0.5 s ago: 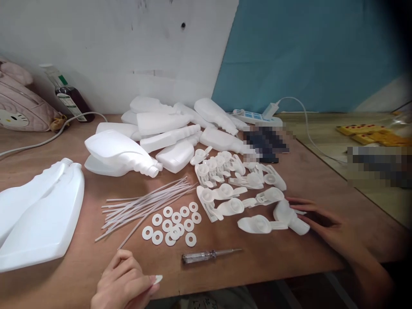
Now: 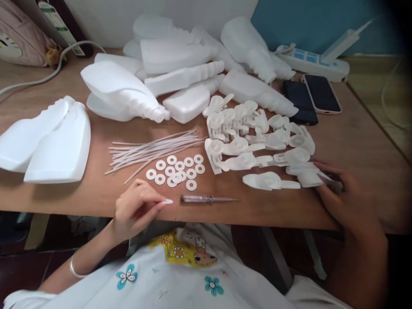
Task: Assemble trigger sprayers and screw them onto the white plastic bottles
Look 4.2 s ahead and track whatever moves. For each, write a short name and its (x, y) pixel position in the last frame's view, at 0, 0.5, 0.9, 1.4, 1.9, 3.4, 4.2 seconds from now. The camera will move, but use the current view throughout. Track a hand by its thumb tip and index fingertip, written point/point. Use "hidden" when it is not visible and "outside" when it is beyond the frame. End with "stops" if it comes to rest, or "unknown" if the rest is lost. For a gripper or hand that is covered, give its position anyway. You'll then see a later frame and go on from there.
white trigger sprayer head: (309, 175) (219, 217) (186, 210) (183, 213) (183, 212) (181, 210) (180, 212)
white ring washer: (168, 202) (175, 215) (181, 211) (182, 210) (181, 208) stops
left hand: (163, 203)/(165, 203) (166, 219)/(167, 222) (177, 210)/(175, 208) (178, 228)/(180, 222) (179, 226)/(186, 226) (179, 223)/(183, 223) (174, 220)/(184, 214)
right hand: (316, 178)/(313, 165) (215, 232)/(215, 224) (193, 214)/(194, 213) (197, 223)/(187, 219) (193, 222)/(182, 218) (191, 217)/(181, 216) (187, 221)/(188, 209)

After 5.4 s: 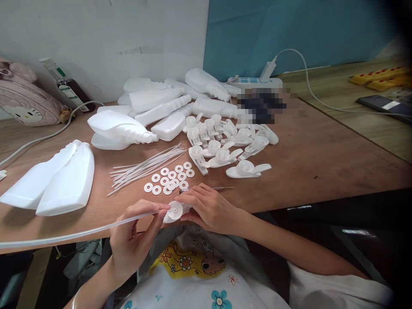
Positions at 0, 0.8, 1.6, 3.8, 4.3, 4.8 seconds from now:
white trigger sprayer head: (176, 210) (176, 211) (179, 213) (282, 166) (285, 165) (299, 160)
thin white dip tube: (84, 233) (83, 247) (74, 236) hidden hidden hidden
white plastic bottle: (70, 183) (70, 183) (70, 183) hidden hidden (66, 213)
left hand: (161, 217)/(159, 209) (160, 215)/(167, 207) (171, 208)/(179, 215) unknown
right hand: (181, 217)/(177, 202) (181, 217)/(177, 201) (182, 213)/(177, 203) (269, 168)/(264, 156) (270, 171)/(267, 156) (285, 168)/(278, 151)

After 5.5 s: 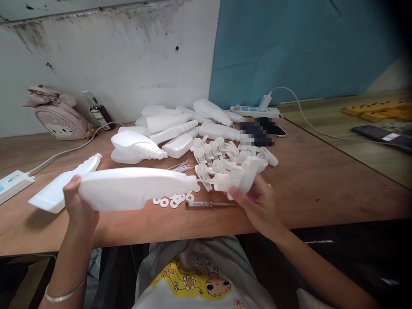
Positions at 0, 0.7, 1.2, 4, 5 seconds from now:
white trigger sprayer head: (241, 177) (226, 173) (233, 178) (223, 154) (229, 151)
white plastic bottle: (132, 188) (145, 179) (151, 170) (125, 153) (135, 158)
left hand: (83, 180)/(79, 189) (97, 170)/(111, 171) unknown
right hand: (227, 190)/(230, 177) (207, 178)/(209, 172) (214, 182)/(216, 168) (201, 161)/(207, 150) (213, 148)/(216, 149)

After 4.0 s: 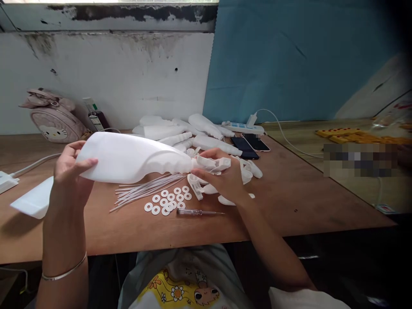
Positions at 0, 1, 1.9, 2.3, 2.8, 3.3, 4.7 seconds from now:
white trigger sprayer head: (212, 164) (218, 161) (261, 146) (294, 149) (303, 148) (309, 150) hidden
white plastic bottle: (129, 159) (137, 163) (183, 177) (208, 188) (208, 188) (210, 191) hidden
left hand: (97, 156)/(90, 144) (120, 172)/(98, 145) (159, 172)/(165, 169) (179, 183)/(186, 180) (178, 184)/(185, 179) (186, 195)/(189, 178) unknown
right hand: (193, 170)/(199, 160) (204, 158)/(207, 159) (223, 156)/(227, 139) (246, 155)/(256, 148) (254, 154)/(256, 146) (254, 155)/(260, 146) (193, 192)/(188, 183)

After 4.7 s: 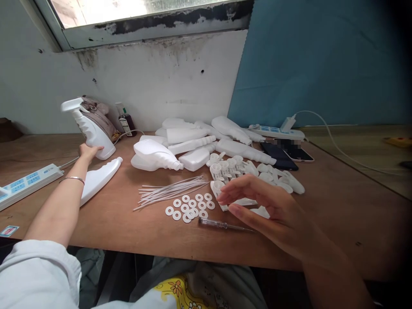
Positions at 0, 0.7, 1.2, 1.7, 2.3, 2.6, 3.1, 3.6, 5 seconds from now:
white trigger sprayer head: (269, 220) (269, 220) (269, 214) (211, 239) (195, 236) (195, 236) (201, 247) (201, 247) (202, 242)
white ring washer: (169, 210) (169, 210) (172, 210) (168, 211) (192, 233) (196, 234) (200, 248) (200, 248) (202, 241)
right hand: (229, 208)/(223, 196) (273, 190)/(268, 175) (278, 226)/(275, 211) (227, 252)/(225, 249) (206, 248)/(205, 246) (208, 248)/(199, 238) (205, 258)/(198, 246) (206, 253)/(198, 247) (206, 257)/(205, 232)

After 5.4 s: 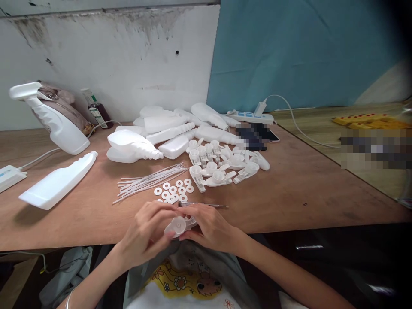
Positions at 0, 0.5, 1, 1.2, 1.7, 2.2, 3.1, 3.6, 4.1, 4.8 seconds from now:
thin white dip tube: hidden hidden (149, 182) (148, 182) (136, 166) (124, 178) (97, 182) (90, 202) (140, 175) (91, 228)
left hand: (170, 227)/(177, 216) (132, 194)/(131, 195) (132, 193)/(131, 195) (129, 194)/(128, 195) (157, 205)/(162, 202) (166, 214)/(170, 210) (164, 216)/(172, 214) (167, 220)/(176, 217) (177, 219)/(182, 216) (177, 222)/(182, 219)
right hand: (181, 237)/(179, 213) (179, 236)/(179, 213) (180, 236)/(178, 214) (180, 237)/(178, 214) (179, 235)/(177, 215) (181, 235)/(176, 215) (181, 235)/(176, 216) (181, 235)/(177, 216) (180, 234)/(179, 218) (183, 229)/(180, 218)

